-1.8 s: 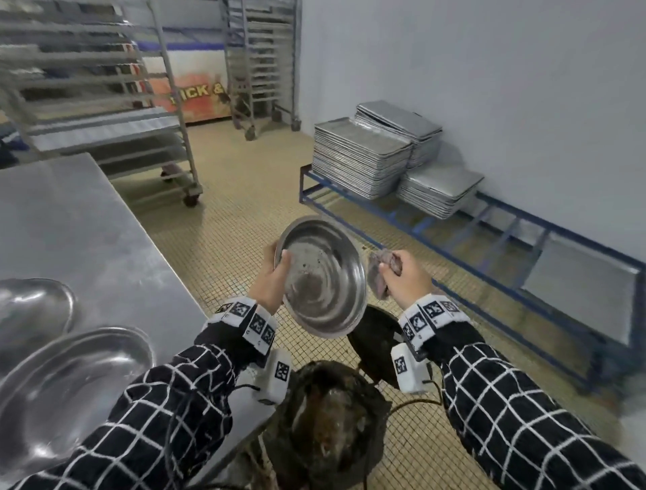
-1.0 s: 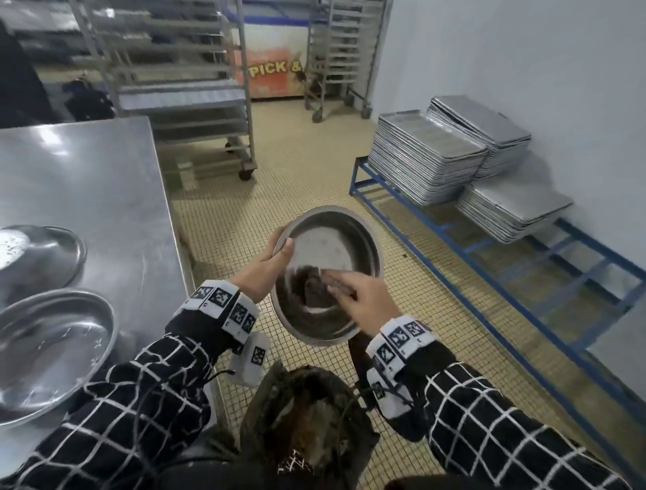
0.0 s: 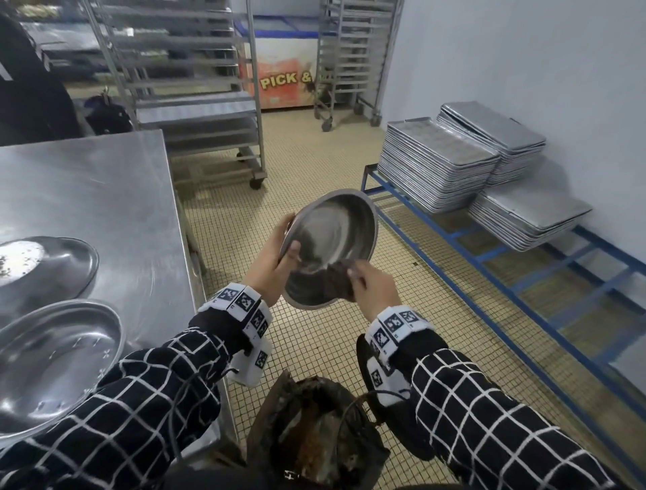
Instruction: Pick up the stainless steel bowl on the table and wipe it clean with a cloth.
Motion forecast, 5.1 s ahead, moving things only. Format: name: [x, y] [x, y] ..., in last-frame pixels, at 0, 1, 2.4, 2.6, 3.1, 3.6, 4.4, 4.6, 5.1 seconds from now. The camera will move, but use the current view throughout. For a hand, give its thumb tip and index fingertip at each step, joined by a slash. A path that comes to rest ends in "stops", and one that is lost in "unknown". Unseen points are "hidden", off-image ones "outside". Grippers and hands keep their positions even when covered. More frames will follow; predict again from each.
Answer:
stainless steel bowl: [329, 249] [314, 241] [306, 275] [309, 251] [286, 250] [296, 254] [298, 269] [305, 278] [302, 237]
grey-brown cloth: [341, 279] [313, 248] [365, 245] [376, 249] [362, 270] [284, 300] [358, 246] [368, 246] [371, 257]
left hand: [300, 239]/[298, 214] [281, 228]/[280, 209] [260, 236]/[274, 240] [270, 251]/[255, 232] [244, 251]/[244, 245] [249, 245]/[247, 239] [252, 245]/[270, 252] [254, 246]/[276, 262] [273, 257]/[261, 234]
right hand: [353, 266]/[347, 263] [320, 246]/[311, 234] [355, 247]/[361, 251] [365, 249]/[368, 252] [363, 268]/[367, 263] [285, 323]/[282, 298] [345, 267]/[357, 244] [357, 247]/[360, 252] [359, 253]/[362, 259]

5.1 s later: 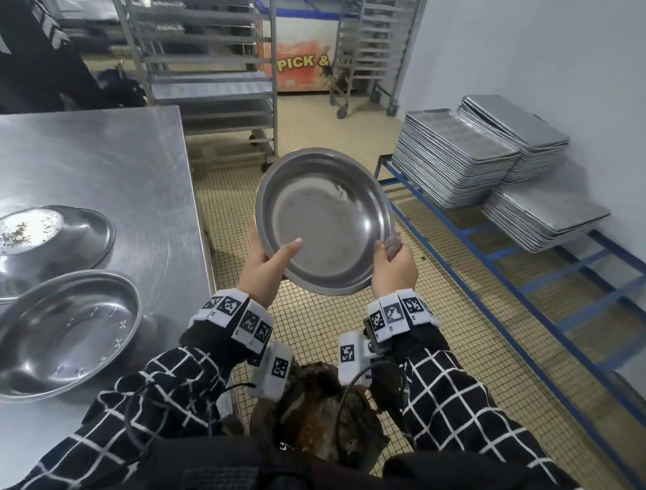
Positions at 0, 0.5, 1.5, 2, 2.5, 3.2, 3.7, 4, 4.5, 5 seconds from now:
stainless steel bowl: [325, 221] [307, 237] [315, 254] [325, 265] [320, 227] [313, 238] [317, 243] [326, 271] [327, 253] [336, 260]
grey-brown cloth: [393, 245] [343, 256] [360, 264] [392, 257] [391, 257] [313, 284] [327, 281] [367, 234] [394, 257] [406, 247]
left hand: [297, 239]/[284, 216] [268, 232]/[271, 225] [271, 230]/[279, 223] [289, 242]/[287, 236] [286, 247]/[287, 242] [271, 217]/[271, 211] [277, 215]/[287, 208] [288, 233]/[301, 252] [276, 228]/[293, 232] [284, 229]/[312, 242]
right hand: [381, 241]/[383, 248] [320, 266]/[323, 257] [350, 284]/[350, 261] [383, 260]/[388, 270] [377, 252]/[375, 257] [308, 305]/[303, 283] [330, 294]/[323, 273] [363, 255]/[373, 224] [385, 254]/[385, 256] [397, 242]/[394, 247]

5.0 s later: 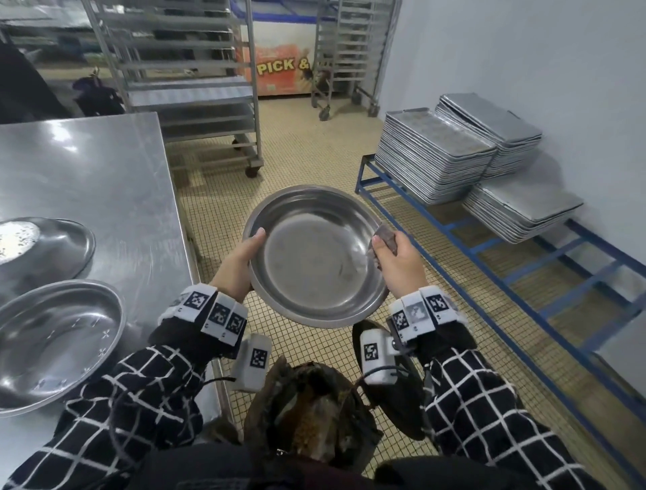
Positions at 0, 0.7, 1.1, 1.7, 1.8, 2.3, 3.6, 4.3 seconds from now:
stainless steel bowl: [317, 257] [314, 248] [324, 226] [317, 227] [321, 219] [322, 255] [291, 243] [308, 278]
grey-brown cloth: [385, 241] [385, 241] [389, 248] [379, 254] [374, 257] [391, 245] [284, 302] [357, 225]
left hand: [264, 228]/[292, 240] [256, 224]/[279, 230] [283, 238]/[279, 235] [276, 239]/[296, 249] [298, 248]/[311, 260] [269, 229]/[291, 240] [247, 234]/[242, 223] [269, 235]/[276, 251]
right hand: [376, 237]/[374, 242] [378, 236]/[374, 240] [382, 240]/[380, 244] [371, 243]/[374, 247] [367, 244]/[374, 249] [379, 242]/[376, 245] [286, 316]/[286, 299] [362, 234]/[362, 228]

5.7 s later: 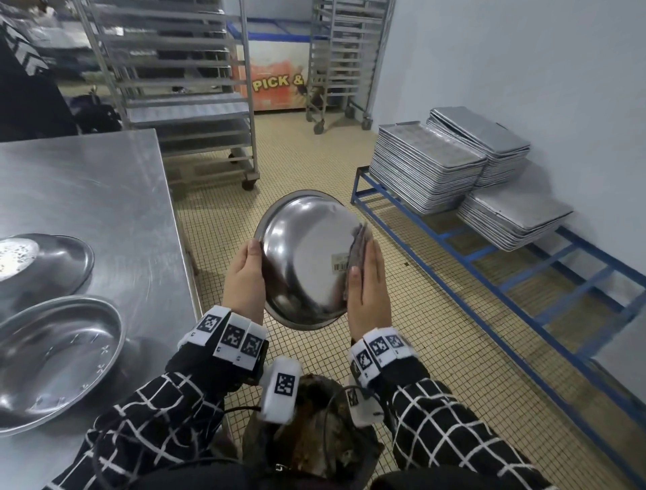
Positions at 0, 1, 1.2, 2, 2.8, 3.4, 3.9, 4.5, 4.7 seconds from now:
stainless steel bowl: [308, 260] [307, 285] [305, 285] [315, 303] [300, 294] [314, 300] [320, 315] [311, 294] [307, 292]
grey-brown cloth: [356, 253] [330, 238] [332, 227] [345, 255] [332, 262] [371, 294] [348, 285] [356, 251] [342, 255]
left hand: [258, 239]/[280, 244] [275, 248]/[289, 267] [275, 245]/[290, 262] [287, 264]/[293, 278] [277, 252]/[281, 275] [269, 256]/[279, 277] [303, 275]/[308, 289] [286, 246]/[288, 275] [282, 246]/[285, 274]
right hand: [348, 270]/[365, 240] [330, 258]/[332, 234] [345, 246]/[343, 228] [349, 255]/[347, 253] [329, 277]/[334, 252] [377, 282]/[362, 280] [349, 270]/[347, 274] [350, 272]/[357, 253] [335, 286]/[342, 256]

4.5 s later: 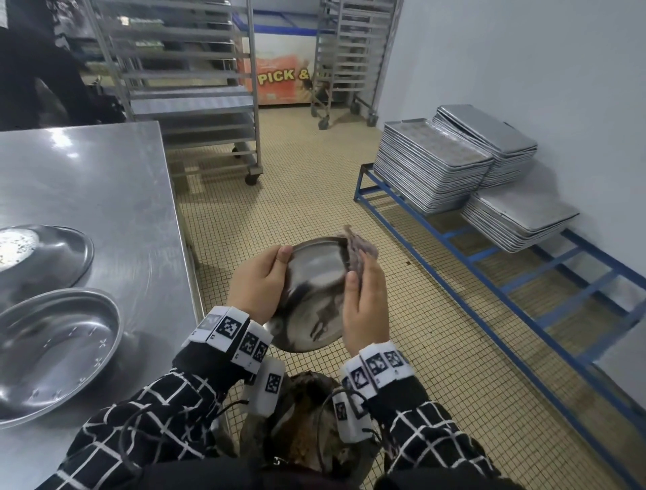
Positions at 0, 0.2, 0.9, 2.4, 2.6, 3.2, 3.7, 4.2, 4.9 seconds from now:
stainless steel bowl: [311, 294] [308, 292] [319, 296] [306, 295] [315, 291] [325, 314] [312, 284] [314, 279] [322, 263]
grey-brown cloth: [358, 251] [344, 254] [380, 292] [355, 239] [377, 273] [348, 263] [337, 232] [340, 237] [375, 291]
left hand: [287, 244]/[288, 274] [283, 244]/[286, 272] [273, 254]/[282, 268] [287, 248]/[289, 276] [265, 248]/[278, 270] [307, 271]/[311, 281] [290, 245]/[300, 265] [284, 246]/[295, 266] [273, 250]/[273, 247]
right hand: [352, 272]/[359, 252] [336, 286]/[344, 256] [389, 279]/[373, 287] [341, 262]/[346, 238] [381, 274]/[369, 269] [348, 266]/[346, 267] [326, 267]/[328, 244] [320, 269]/[321, 243] [366, 262]/[358, 259]

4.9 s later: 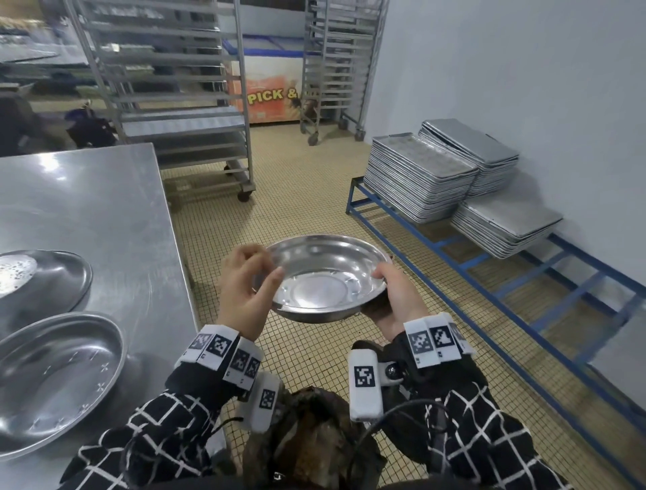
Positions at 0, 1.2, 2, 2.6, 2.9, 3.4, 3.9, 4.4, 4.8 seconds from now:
stainless steel bowl: [325, 277] [13, 407] outside outside outside outside stops
grey-brown cloth: [376, 301] [157, 368] outside outside outside outside outside outside outside
left hand: [277, 266]/[277, 263] outside outside outside outside outside outside outside outside
right hand: [367, 273]/[358, 271] [117, 374]/[116, 367] outside outside outside outside outside outside outside

